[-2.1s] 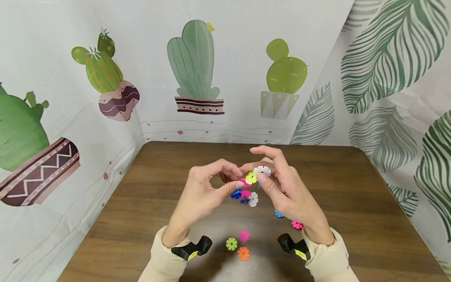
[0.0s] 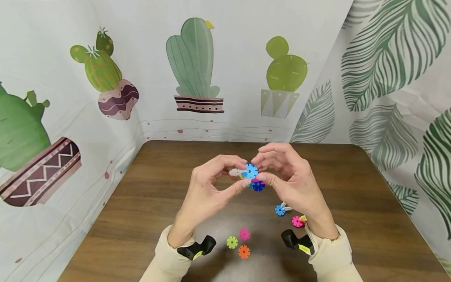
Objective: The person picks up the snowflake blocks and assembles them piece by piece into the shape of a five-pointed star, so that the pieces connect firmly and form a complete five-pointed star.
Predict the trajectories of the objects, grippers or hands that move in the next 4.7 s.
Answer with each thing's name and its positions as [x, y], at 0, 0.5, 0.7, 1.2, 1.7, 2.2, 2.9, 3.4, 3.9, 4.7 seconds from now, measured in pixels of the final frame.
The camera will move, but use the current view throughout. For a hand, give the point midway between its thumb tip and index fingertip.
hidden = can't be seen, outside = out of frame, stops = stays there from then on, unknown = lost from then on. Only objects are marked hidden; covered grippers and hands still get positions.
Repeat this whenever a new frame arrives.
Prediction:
multicolored snowflake block assembly: [254, 179] [230, 169] [223, 163] [225, 166] [226, 168] [239, 177] [242, 179] [244, 180] [239, 172] [241, 181]
pink snowflake block: [245, 234] [245, 234] [245, 234] [247, 236] [277, 168] [241, 159] [244, 161] [245, 163] [234, 157] [232, 164]
left hand: [248, 177] [216, 157] [205, 150] [205, 149] [208, 151] [230, 164] [235, 165] [238, 171] [228, 162] [232, 171]
right hand: [259, 166] [275, 173] [249, 216] [247, 230] [284, 164] [257, 157] [255, 163] [255, 166] [270, 159] [259, 174]

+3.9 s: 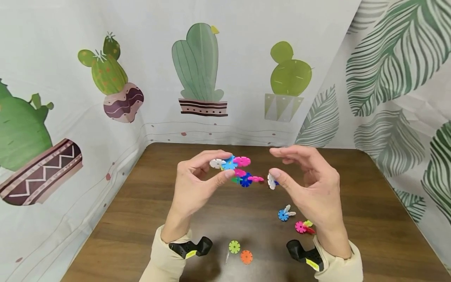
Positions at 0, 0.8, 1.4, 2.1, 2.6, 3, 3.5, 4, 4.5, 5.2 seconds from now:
multicolored snowflake block assembly: [243, 175] [246, 185] [243, 182] [246, 182] [250, 186] [252, 183] [254, 190] [257, 197] [254, 201] [254, 206]
pink snowflake block: [242, 161] [238, 168] [227, 163] [230, 165] [237, 169] [237, 169] [247, 173] [257, 173] [256, 178] [254, 180]
blue and white snowflake block cluster: [285, 214] [285, 214] [285, 214] [285, 215] [290, 217] [297, 185] [292, 156] [258, 166] [257, 169] [263, 163]
left hand: [233, 165] [236, 174] [226, 164] [226, 163] [232, 166] [233, 167] [239, 175] [247, 182] [246, 186] [246, 182]
right hand: [275, 164] [263, 178] [280, 169] [285, 212] [285, 214] [298, 185] [297, 156] [262, 165] [257, 167] [264, 158]

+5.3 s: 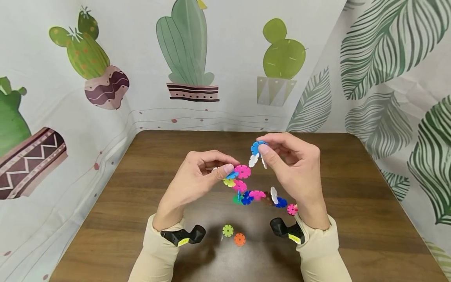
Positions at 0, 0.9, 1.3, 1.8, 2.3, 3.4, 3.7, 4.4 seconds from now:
multicolored snowflake block assembly: [245, 193] [243, 186] [241, 184] [240, 183] [244, 181] [246, 180] [249, 180] [251, 182]
blue and white snowflake block cluster: [257, 152] [255, 153] [254, 152] [253, 153] [252, 153] [246, 150] [246, 149] [240, 166]
left hand: [237, 168] [231, 162] [231, 160] [231, 161] [238, 166] [240, 166] [241, 167] [247, 171]
right hand: [260, 145] [259, 148] [258, 148] [259, 148] [255, 149] [259, 149] [260, 148] [254, 159]

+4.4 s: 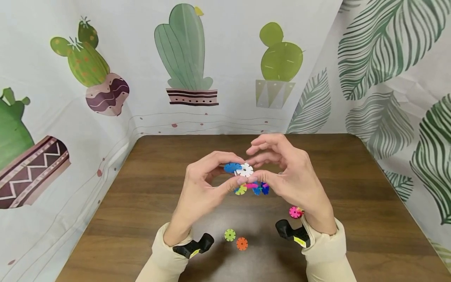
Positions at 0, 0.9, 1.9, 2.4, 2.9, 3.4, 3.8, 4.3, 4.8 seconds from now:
multicolored snowflake block assembly: [249, 185] [224, 170] [228, 169] [228, 170] [233, 174] [238, 178] [237, 179] [238, 176] [242, 176]
pink snowflake block: hidden [211, 163] [217, 163] [217, 164] [225, 166] [232, 170] [232, 171] [235, 169] [239, 171]
blue and white snowflake block cluster: [238, 169] [198, 151] [203, 154] [204, 154] [213, 157] [220, 161] [221, 161] [223, 160] [226, 162]
orange snowflake block: [242, 244] [242, 244] [247, 236] [248, 177] [250, 158] [248, 152] [240, 160] [241, 159] [245, 160]
left hand: [245, 174] [204, 150] [210, 152] [210, 153] [219, 156] [227, 160] [227, 161] [230, 163] [232, 166]
right hand: [252, 162] [292, 170] [246, 224] [258, 168] [257, 146] [253, 150] [245, 155] [247, 157] [250, 162]

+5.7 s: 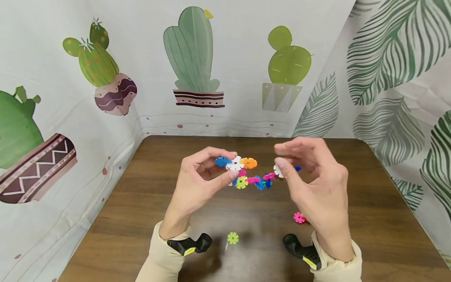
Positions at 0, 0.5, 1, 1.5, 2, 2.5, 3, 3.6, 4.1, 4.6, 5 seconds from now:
multicolored snowflake block assembly: [251, 179] [249, 173] [250, 176] [251, 175] [259, 186] [261, 188] [254, 182] [254, 177] [254, 173] [254, 169] [257, 169]
pink snowflake block: [242, 173] [236, 167] [238, 169] [237, 168] [251, 179] [244, 178] [237, 178] [235, 172] [236, 166] [236, 162] [238, 160]
blue and white snowflake block cluster: [229, 163] [221, 159] [224, 159] [222, 158] [238, 170] [234, 177] [219, 169] [214, 166] [219, 154] [220, 151] [223, 149]
orange snowflake block: [248, 163] [241, 156] [243, 158] [241, 155] [257, 169] [253, 175] [238, 165] [231, 159] [238, 154] [239, 151] [241, 150]
left hand: [236, 167] [229, 162] [231, 162] [229, 161] [244, 175] [251, 178] [235, 166] [228, 159] [219, 150] [236, 237] [238, 239]
right hand: [279, 155] [274, 164] [265, 170] [269, 164] [263, 165] [259, 169] [293, 162] [302, 157] [307, 156] [307, 153] [310, 153]

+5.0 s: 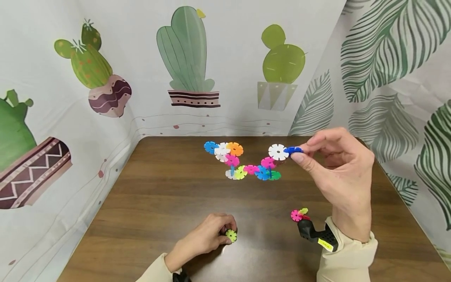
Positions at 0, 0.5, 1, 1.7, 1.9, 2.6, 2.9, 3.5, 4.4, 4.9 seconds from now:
multicolored snowflake block assembly: [250, 168] [251, 169] [253, 175] [248, 179] [248, 179] [250, 180] [245, 175] [248, 169] [236, 166] [238, 167]
pink snowflake block: [232, 161] [232, 161] hidden hidden hidden hidden [220, 167] [231, 160] [218, 155] [219, 156]
blue and white snowflake block cluster: [216, 150] [217, 149] [208, 155] [196, 161] [196, 162] [196, 166] [202, 159] [214, 146] [201, 144] [204, 143]
orange snowflake block: [235, 150] [235, 149] [226, 153] hidden hidden hidden [224, 159] [234, 146] [222, 143] [224, 143]
lime green snowflake block: [231, 235] [245, 200] [248, 165] [236, 162] [240, 162] [244, 165] [246, 158] [262, 152] [249, 147] [251, 149]
left hand: [235, 239] [244, 201] [247, 168] [243, 165] [245, 167] [246, 168] [232, 162] [228, 146] [218, 144] [220, 145]
right hand: [303, 152] [303, 152] [294, 157] [282, 160] [282, 161] [281, 164] [288, 157] [305, 152] [319, 159] [305, 211]

